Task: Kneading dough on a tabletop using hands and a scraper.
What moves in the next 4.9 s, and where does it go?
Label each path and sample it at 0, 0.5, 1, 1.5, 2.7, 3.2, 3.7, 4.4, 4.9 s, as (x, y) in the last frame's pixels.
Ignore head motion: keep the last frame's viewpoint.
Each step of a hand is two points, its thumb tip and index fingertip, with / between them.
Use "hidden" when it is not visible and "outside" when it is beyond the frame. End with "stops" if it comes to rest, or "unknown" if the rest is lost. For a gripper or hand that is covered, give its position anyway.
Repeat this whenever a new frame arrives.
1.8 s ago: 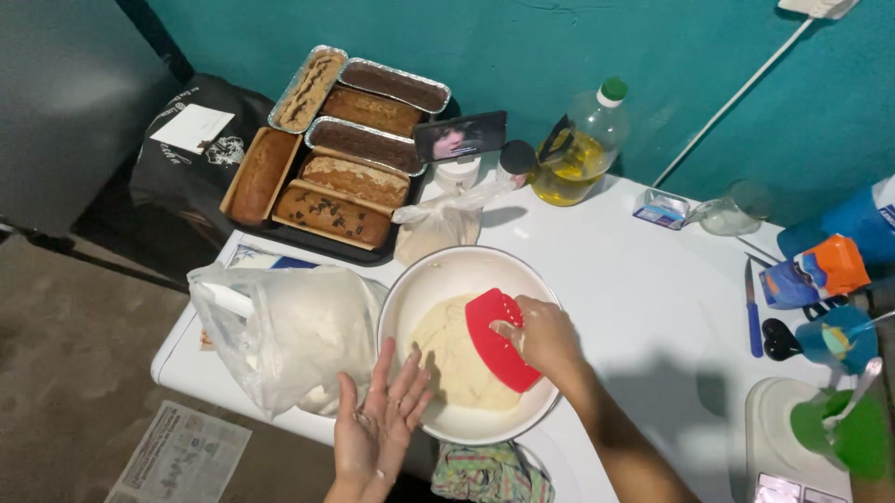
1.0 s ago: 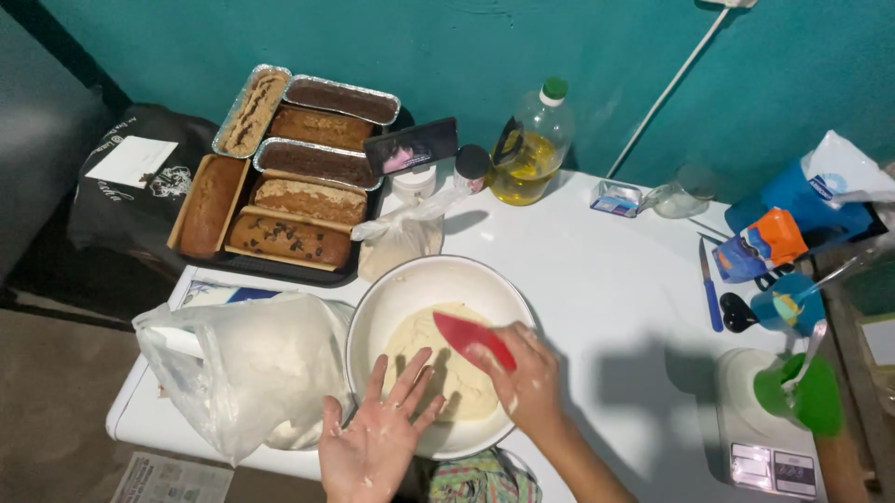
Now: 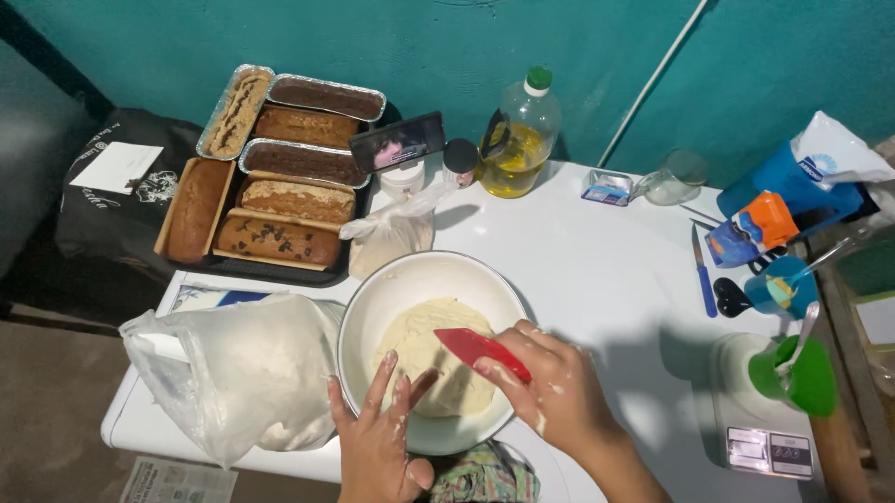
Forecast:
red plastic dough scraper: (481, 354) (454, 363) (502, 350) (540, 358) (625, 339) (451, 318) stops
white mixing bowl: (434, 352) (434, 352) (429, 348) (466, 348) (630, 308) (630, 308) (623, 317) (611, 322) (605, 322)
lump of pale dough: (436, 356) (436, 356) (429, 350) (462, 354) (612, 302) (611, 315) (608, 325) (618, 318) (608, 318)
left hand: (427, 469)/(404, 371) (367, 430)/(361, 348) (376, 420)/(357, 436) (411, 413)/(394, 371) (595, 355)/(569, 318) (442, 333)/(423, 322) (556, 309)/(536, 278) (547, 284)/(540, 267) (540, 291)/(534, 273)
right hand: (480, 369)/(487, 349) (470, 370)/(474, 352) (520, 327)/(509, 324) (566, 323)/(556, 315) (669, 324)/(650, 313) (628, 341)/(642, 297) (587, 307)/(588, 272) (575, 342)/(573, 316) (585, 335)/(573, 317)

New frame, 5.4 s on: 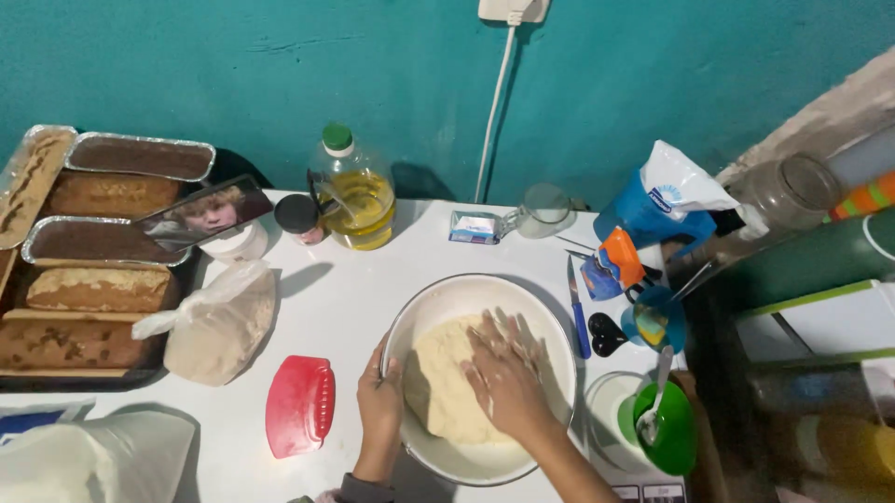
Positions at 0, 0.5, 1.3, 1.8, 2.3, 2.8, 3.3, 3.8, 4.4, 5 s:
white mixing bowl: (478, 379) (482, 389) (482, 383) (482, 391) (480, 398) (483, 396) (482, 394) (480, 395) (484, 401) (483, 409)
lump of pale dough: (468, 380) (477, 389) (480, 382) (482, 390) (473, 405) (481, 406) (482, 393) (474, 400) (484, 408) (481, 408)
left hand: (394, 368)/(392, 344) (398, 370)/(396, 347) (400, 369)/(397, 348) (404, 415)/(385, 386) (401, 421)/(369, 395) (404, 419)/(371, 395) (400, 418)/(368, 392) (396, 413)/(363, 393) (393, 411)/(367, 393) (394, 406)/(374, 381)
right hand: (461, 377)/(462, 347) (430, 442)/(434, 407) (466, 467)/(458, 436) (469, 422)/(514, 378) (448, 379)/(476, 344) (430, 361)/(462, 335) (431, 407)/(453, 357) (479, 415)/(487, 379) (445, 487)/(461, 481) (433, 478)/(441, 467)

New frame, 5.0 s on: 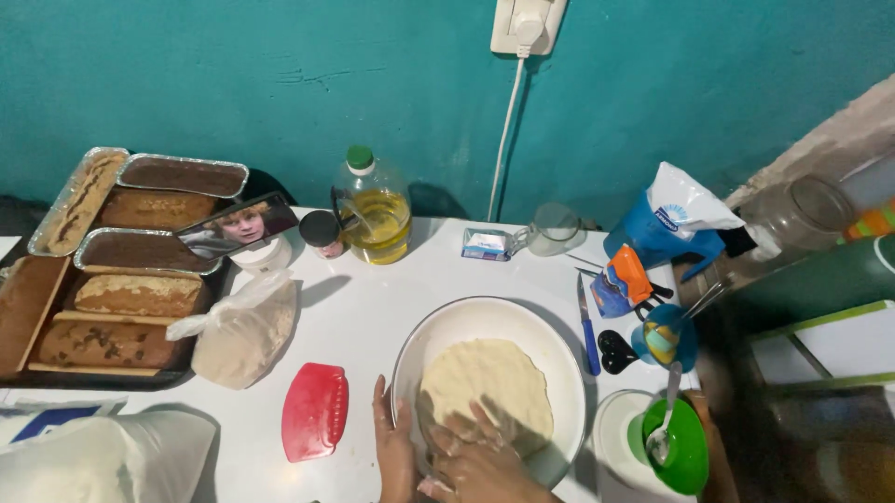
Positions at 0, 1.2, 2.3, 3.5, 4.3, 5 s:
left hand: (402, 396)/(383, 373) (399, 390)/(387, 375) (392, 392)/(383, 374) (479, 431)/(484, 423) (471, 415)/(476, 421) (470, 432)/(460, 376)
right hand: (438, 465)/(447, 456) (438, 441)/(441, 448) (466, 392)/(490, 348) (478, 470)/(478, 458) (488, 460)/(486, 448) (497, 432)/(501, 401)

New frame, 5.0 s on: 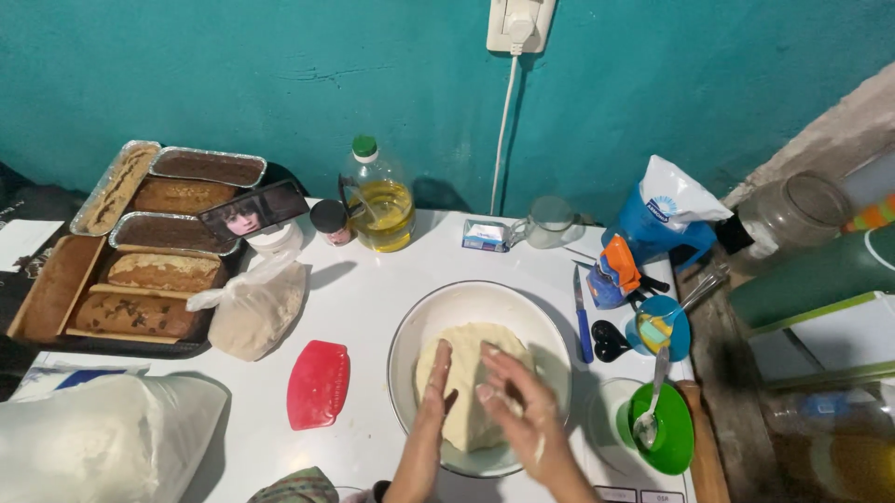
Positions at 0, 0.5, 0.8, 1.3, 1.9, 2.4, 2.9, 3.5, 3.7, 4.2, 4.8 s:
left hand: (454, 392)/(449, 346) (432, 390)/(460, 363) (440, 402)/(484, 381) (400, 384)/(471, 362) (420, 385)/(472, 363) (473, 419)/(469, 386) (467, 420)/(460, 411) (478, 431)/(483, 417) (470, 441)/(474, 428) (468, 432)/(479, 414) (471, 432)/(459, 398)
right hand: (482, 399)/(487, 372) (474, 394)/(468, 358) (487, 362)/(472, 342) (489, 392)/(474, 376) (485, 417)/(476, 388) (539, 380)/(510, 381) (523, 415)/(505, 378) (518, 433)/(485, 386) (512, 440)/(477, 383) (511, 426)/(482, 383) (494, 429)/(488, 410)

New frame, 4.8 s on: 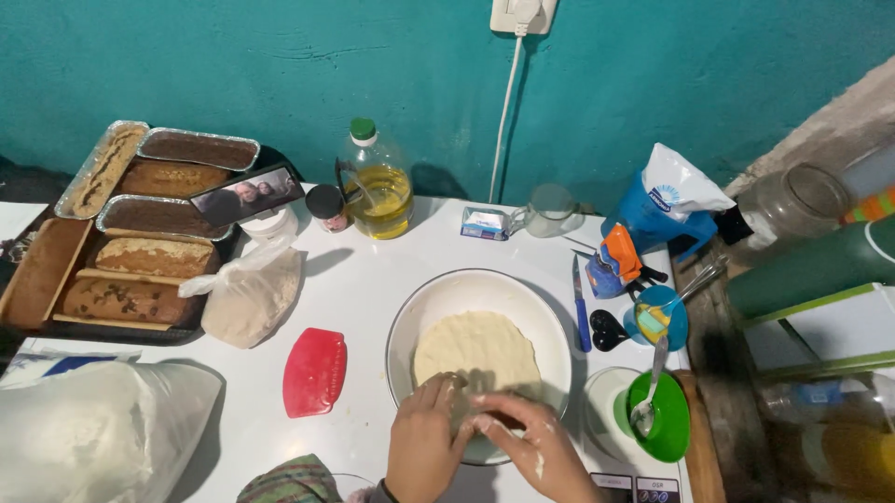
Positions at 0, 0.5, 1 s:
left hand: (468, 419)/(456, 385) (464, 431)/(456, 365) (451, 416)/(449, 364)
right hand: (491, 416)/(485, 397) (488, 412)/(498, 385) (495, 405)/(504, 395)

